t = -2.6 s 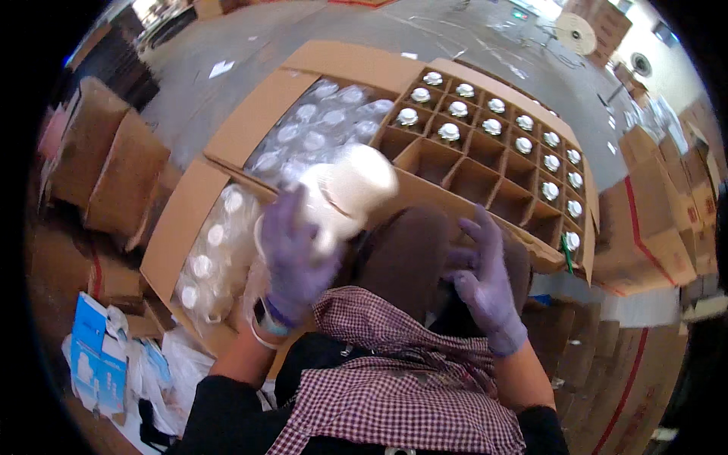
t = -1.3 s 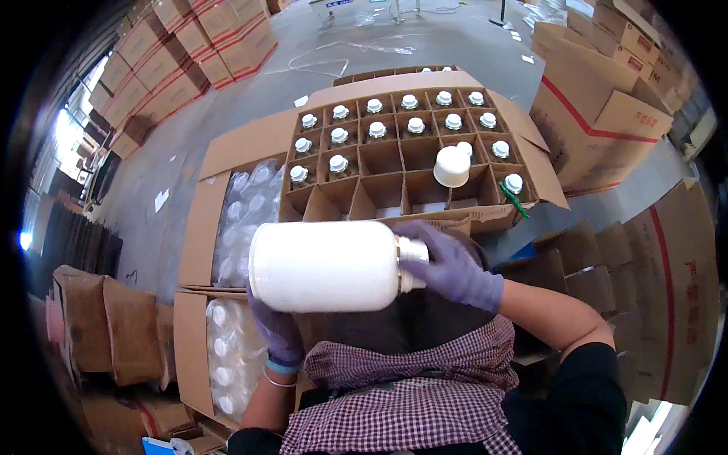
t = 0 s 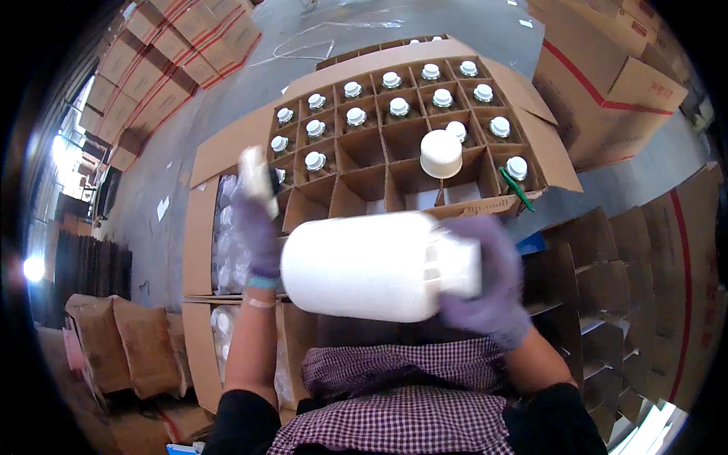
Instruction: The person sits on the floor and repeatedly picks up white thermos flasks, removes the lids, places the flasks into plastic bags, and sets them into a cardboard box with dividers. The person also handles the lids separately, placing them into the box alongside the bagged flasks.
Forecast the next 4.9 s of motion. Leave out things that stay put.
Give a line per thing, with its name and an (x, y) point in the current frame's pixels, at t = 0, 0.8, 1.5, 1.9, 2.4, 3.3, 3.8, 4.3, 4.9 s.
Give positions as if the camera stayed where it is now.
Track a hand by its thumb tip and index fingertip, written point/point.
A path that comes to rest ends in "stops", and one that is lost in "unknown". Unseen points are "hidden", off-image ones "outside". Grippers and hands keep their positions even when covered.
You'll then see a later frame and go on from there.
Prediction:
white thermos flask body with handle: (370, 267) (544, 190) (404, 315) (395, 352) (315, 387) (326, 328) (268, 280) (306, 339) (282, 320)
white cup-shaped thermos lid: (441, 154) (441, 154) (441, 154) (441, 154) (441, 154) (441, 154) (421, 162) (411, 308) (360, 335)
white round thermos base with black centre: (258, 184) (367, 154) stops
glass thermos liner with white stopper: (316, 164) (319, 164) (304, 383) (337, 378) (387, 389) (413, 272) (304, 234) hidden hidden
left hand: (293, 208)/(273, 189) (325, 169)/(314, 154) (333, 377)/(277, 279) (353, 399)/(341, 362) (327, 344)/(304, 291) (305, 362)/(287, 306) (236, 319)/(253, 291) (270, 381)/(258, 363) (267, 358)/(256, 331)
right hand: (442, 295)/(456, 232) (599, 230)/(604, 209) (513, 290)/(500, 224) (452, 293)/(447, 280) (375, 454)/(371, 437) (363, 336)/(401, 249) (424, 175)/(410, 135) (393, 269)/(375, 293) (408, 276)/(419, 274)

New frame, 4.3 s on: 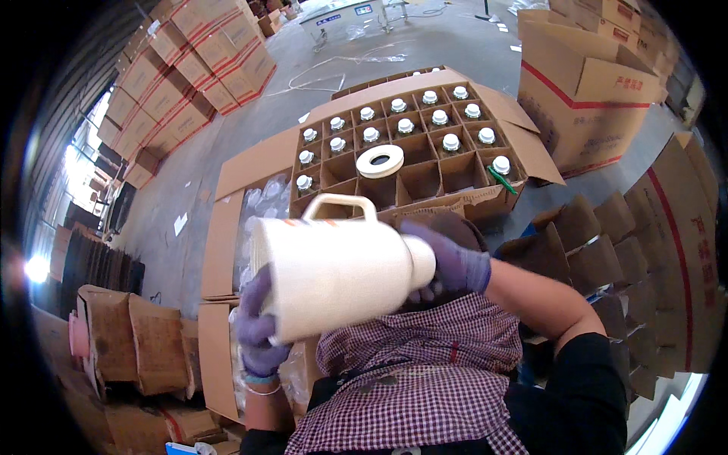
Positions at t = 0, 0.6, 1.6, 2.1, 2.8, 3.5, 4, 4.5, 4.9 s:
white thermos flask body with handle: (336, 273) (319, 254) (391, 285) (391, 285) (391, 285) (385, 282) (389, 292) (380, 281) (382, 365)
white cup-shaped thermos lid: (417, 262) (379, 273) hidden hidden hidden hidden hidden hidden hidden
white round thermos base with black centre: (380, 160) (380, 160) (326, 189) (332, 209) (320, 214) (375, 243) (381, 251) (372, 235) (374, 358)
left hand: (300, 318)/(290, 305) (299, 301)/(290, 280) (341, 221)/(320, 181) (364, 260)/(309, 197) (349, 261)/(314, 214) (347, 257)/(369, 243) (367, 284)/(385, 261) (345, 241)/(336, 227) (400, 291)/(404, 269)
right hand: (401, 232)/(388, 258) (414, 240)/(422, 241) (341, 216)/(323, 164) (324, 219)/(326, 189) (331, 197)/(327, 190) (402, 238)/(383, 236) (399, 237)/(385, 248) (397, 246)/(380, 227) (411, 397)/(326, 379)

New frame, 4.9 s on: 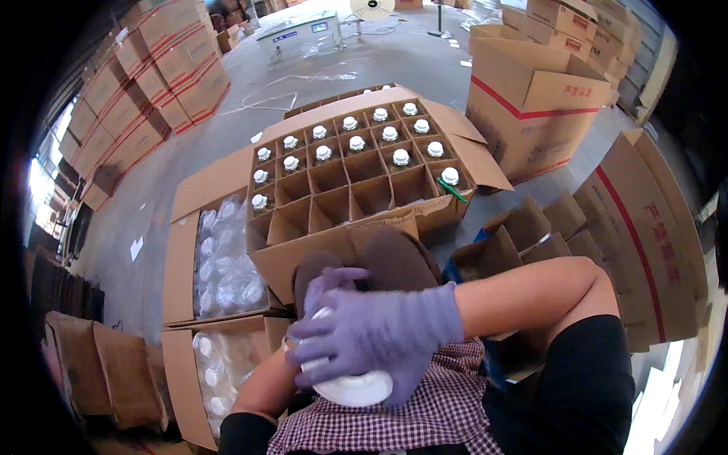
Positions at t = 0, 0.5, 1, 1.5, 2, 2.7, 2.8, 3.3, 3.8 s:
white thermos flask body with handle: (355, 370) (354, 305) (375, 336) (378, 337) (359, 290) (354, 282) stops
white round thermos base with black centre: (347, 364) (344, 267) (376, 337) (410, 316) (343, 256) (342, 242) stops
green-handled tool: (450, 190) (442, 184) (428, 294) (431, 330) (444, 251) (450, 192) stops
clear plastic bag: hidden hidden hidden hidden (202, 351) (216, 359) (216, 354) (203, 206) (288, 185)
left hand: (364, 299)/(365, 279) (321, 315)/(328, 302) (354, 316)/(370, 304) (361, 320)/(376, 295) (364, 337)/(335, 298) (227, 348)/(227, 354) (204, 333)/(212, 343) (87, 220)/(111, 147) (303, 206)/(283, 185)
right hand: (388, 397)/(305, 386) (444, 188)/(452, 183) (426, 302)/(418, 284) (434, 325)/(426, 311) (438, 164)/(440, 155) (472, 176)/(476, 161) (472, 168)/(472, 155) (265, 308)/(240, 239) (300, 174)/(304, 170)

